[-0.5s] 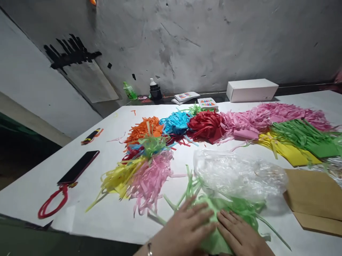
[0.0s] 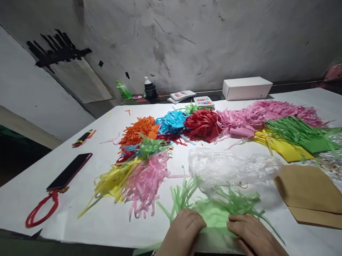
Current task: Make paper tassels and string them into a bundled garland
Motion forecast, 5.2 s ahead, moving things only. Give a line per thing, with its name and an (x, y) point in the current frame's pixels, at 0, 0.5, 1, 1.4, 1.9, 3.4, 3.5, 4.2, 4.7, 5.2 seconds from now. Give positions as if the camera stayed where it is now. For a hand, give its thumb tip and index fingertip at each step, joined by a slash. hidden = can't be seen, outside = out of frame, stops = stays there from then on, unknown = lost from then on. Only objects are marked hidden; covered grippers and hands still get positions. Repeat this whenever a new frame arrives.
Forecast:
light green paper tassel: (215, 217) (210, 211) (214, 212) (216, 211) (216, 209) (214, 202) (214, 201) (214, 203) (216, 210) (219, 217)
left hand: (201, 231)/(209, 230) (191, 202)/(195, 205) (207, 218)/(211, 218) (205, 211)/(210, 215) (205, 211)/(209, 215) (205, 211)/(208, 216) (205, 211)/(208, 216) (206, 211)/(208, 217) (207, 215)/(212, 218) (207, 219)/(213, 222)
right hand: (239, 236)/(230, 230) (226, 207)/(224, 210) (225, 209)/(222, 201) (229, 228)/(227, 209) (239, 248)/(237, 246) (232, 220)/(231, 226) (234, 219)/(233, 227) outside (236, 249)/(223, 241) (267, 217)/(258, 204)

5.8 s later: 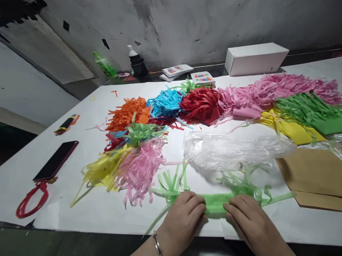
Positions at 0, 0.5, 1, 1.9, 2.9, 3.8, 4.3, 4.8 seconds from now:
light green paper tassel: (215, 203) (214, 199) (209, 200) (211, 200) (214, 203) (219, 209) (221, 210) (233, 187)
left hand: (207, 213)/(209, 212) (197, 192)/(197, 200) (203, 199)/(207, 204) (206, 201)/(208, 204) (200, 199)/(202, 204) (224, 214)/(218, 209) (219, 181)/(220, 175) (217, 192)/(219, 192)
right hand: (232, 212)/(225, 209) (225, 194)/(224, 196) (217, 205)/(213, 206) (224, 204)/(215, 202) (228, 200)/(226, 206) (233, 208)/(224, 207) unknown

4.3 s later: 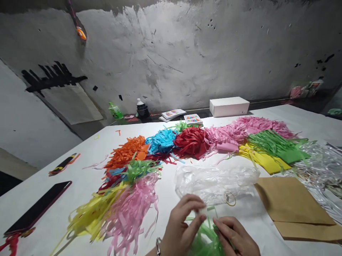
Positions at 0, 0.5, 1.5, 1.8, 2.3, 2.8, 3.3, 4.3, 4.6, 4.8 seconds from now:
light green paper tassel: (206, 240) (222, 221) (220, 212) (217, 214) (216, 217) (215, 218) (215, 219) (214, 215) stops
left hand: (203, 210)/(205, 204) (208, 230)/(210, 229) (203, 189)/(210, 189) (199, 187)/(205, 190) (205, 189)/(210, 190) (197, 186)/(202, 190) (201, 189)/(205, 191) (213, 187)/(210, 195) stops

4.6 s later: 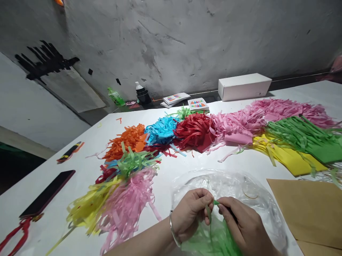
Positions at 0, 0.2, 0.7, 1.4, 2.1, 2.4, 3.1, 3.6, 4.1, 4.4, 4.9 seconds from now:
left hand: (215, 194)/(212, 203) (215, 196)/(212, 204) (217, 205)/(214, 206) (216, 210)/(215, 207) (211, 208)/(212, 195) (211, 208)/(212, 196) (214, 207)/(210, 194) (215, 210)/(210, 195) (215, 211)/(212, 197) (215, 208)/(213, 197) (209, 208)/(212, 210)
right hand: (223, 208)/(216, 208) (222, 209)/(217, 211) (224, 217)/(214, 209) (222, 212)/(216, 215) (218, 209)/(214, 217) (219, 209)/(215, 219) (220, 213)/(215, 217) (220, 210)/(215, 212) (222, 215)/(218, 222) (221, 211)/(217, 219) (220, 212)/(216, 215)

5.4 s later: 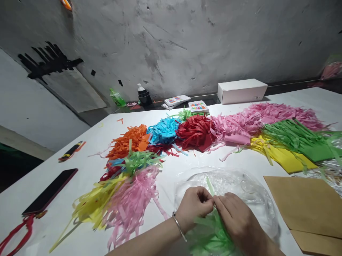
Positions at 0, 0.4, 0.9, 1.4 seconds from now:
light green paper tassel: (214, 232) (213, 231) (213, 229) (215, 208)
left hand: (211, 203)/(211, 206) (205, 201)/(208, 202) (217, 200)/(217, 202) (188, 186)/(189, 192)
right hand: (223, 207)/(212, 200) (222, 206)/(218, 213) (221, 206)/(218, 211) (223, 217)/(224, 219)

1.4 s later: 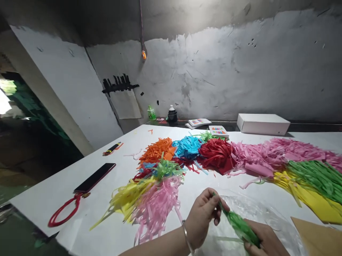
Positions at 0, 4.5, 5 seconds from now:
light green paper tassel: (240, 225) (145, 225) (145, 225)
stack of orange fringed paper: (159, 151) (158, 151) (157, 134)
left hand: (220, 194)/(218, 202) (165, 161)/(166, 158) (152, 120)/(159, 126)
right hand: (246, 242)/(248, 244) (201, 193)/(202, 200) (205, 185)/(202, 188)

